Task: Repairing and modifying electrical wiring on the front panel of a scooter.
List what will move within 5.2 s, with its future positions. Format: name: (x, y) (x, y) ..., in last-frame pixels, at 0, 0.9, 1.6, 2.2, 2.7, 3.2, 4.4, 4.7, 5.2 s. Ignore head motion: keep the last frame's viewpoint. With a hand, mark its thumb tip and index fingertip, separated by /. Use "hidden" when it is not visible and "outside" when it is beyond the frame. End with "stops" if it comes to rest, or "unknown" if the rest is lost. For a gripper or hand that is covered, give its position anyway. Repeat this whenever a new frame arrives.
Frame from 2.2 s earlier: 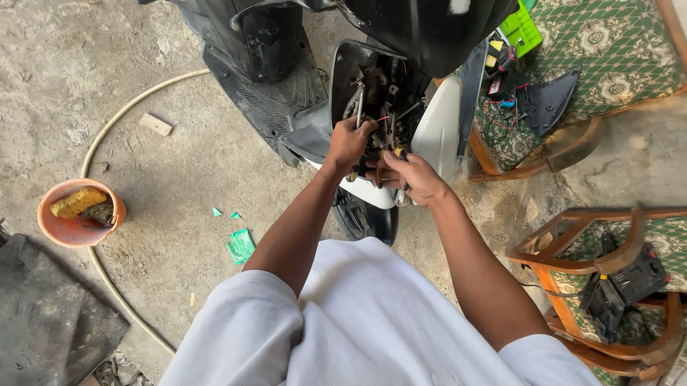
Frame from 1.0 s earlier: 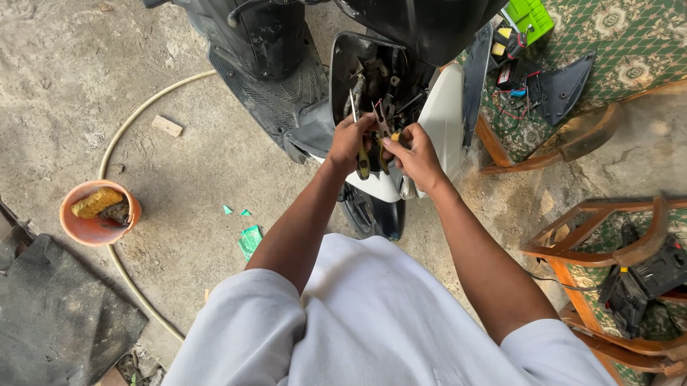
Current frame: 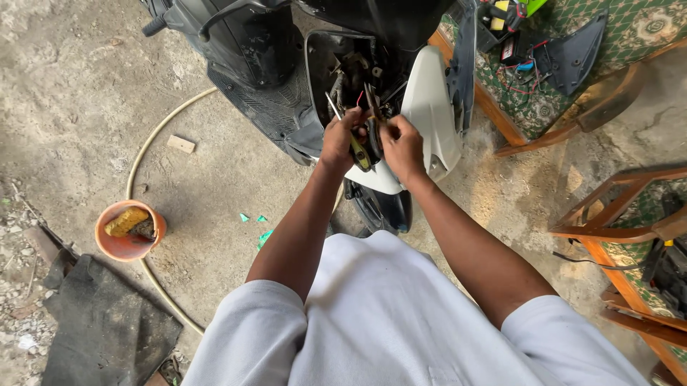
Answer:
yellow utility knife and thin metal tool: (350, 135) (346, 119) (345, 121) (346, 121) (345, 121) (345, 121) (340, 126) stops
right hand: (384, 126)/(387, 133) (383, 143)/(372, 134) (376, 141)/(368, 140) (369, 143)/(369, 141) (364, 125)/(369, 138) (366, 126)/(371, 142) (374, 129)/(374, 141) (372, 129)/(383, 142) (366, 135)/(376, 145)

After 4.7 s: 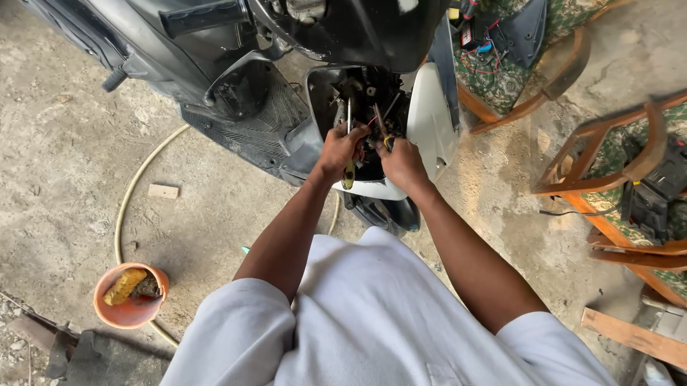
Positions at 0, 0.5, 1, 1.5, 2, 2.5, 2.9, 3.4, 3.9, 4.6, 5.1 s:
right hand: (378, 144)/(389, 155) (372, 151)/(383, 159) (373, 148)/(383, 159) (372, 149)/(377, 154) (372, 154)/(374, 154) (371, 151)/(375, 158) (372, 149)/(377, 153) (366, 143)/(367, 159) (386, 138)/(385, 153) (382, 152)/(385, 165) (373, 152)/(382, 161)

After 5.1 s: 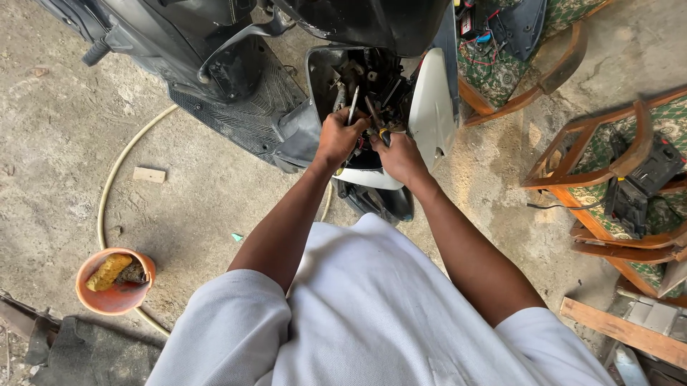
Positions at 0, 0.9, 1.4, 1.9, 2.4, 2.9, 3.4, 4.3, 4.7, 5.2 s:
yellow and black long-nose pliers: (382, 129) (382, 130) (381, 125) (380, 122) (379, 124) (397, 131) (398, 137) (404, 139) (392, 111) (376, 117)
yellow utility knife and thin metal tool: (347, 131) (354, 127) (356, 121) (357, 117) (356, 117) (330, 127) (324, 154) (357, 149) stops
thin red wire: (367, 118) hidden hidden hidden hidden (377, 128) (377, 128) (376, 124) (374, 121) (365, 121)
left hand: (366, 122)/(366, 123) (367, 118)/(369, 118) (363, 120)/(362, 119) (364, 122)/(363, 118) (362, 122)/(361, 122) (345, 99)/(348, 111) (326, 135)/(339, 112) (364, 116)/(368, 121) (371, 116)/(371, 122) (368, 121)/(369, 124)
right hand: (372, 138)/(380, 147) (374, 134)/(379, 137) (369, 133)/(372, 143) (373, 135)/(374, 140) (366, 130)/(369, 147) (387, 134)/(389, 151) (388, 140)/(385, 155) (393, 143)/(388, 153) (384, 121)/(387, 130) (377, 130)/(381, 137)

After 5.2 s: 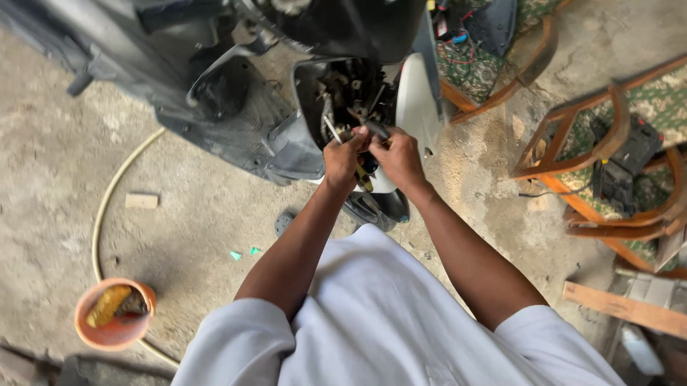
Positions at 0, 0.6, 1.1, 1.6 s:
yellow and black long-nose pliers: (372, 127) (367, 129) (359, 128) (368, 134)
yellow utility knife and thin metal tool: (351, 158) (339, 157) (337, 159) (325, 153)
thin red wire: (362, 131) (360, 136) (346, 135) (350, 138)
left hand: (364, 131)/(365, 134) (359, 134)/(359, 137) (350, 134)/(353, 138) (339, 131)/(343, 136)
right hand: (374, 140)/(378, 146) (363, 139)/(372, 139) (355, 135)/(362, 137) (361, 142)/(370, 148)

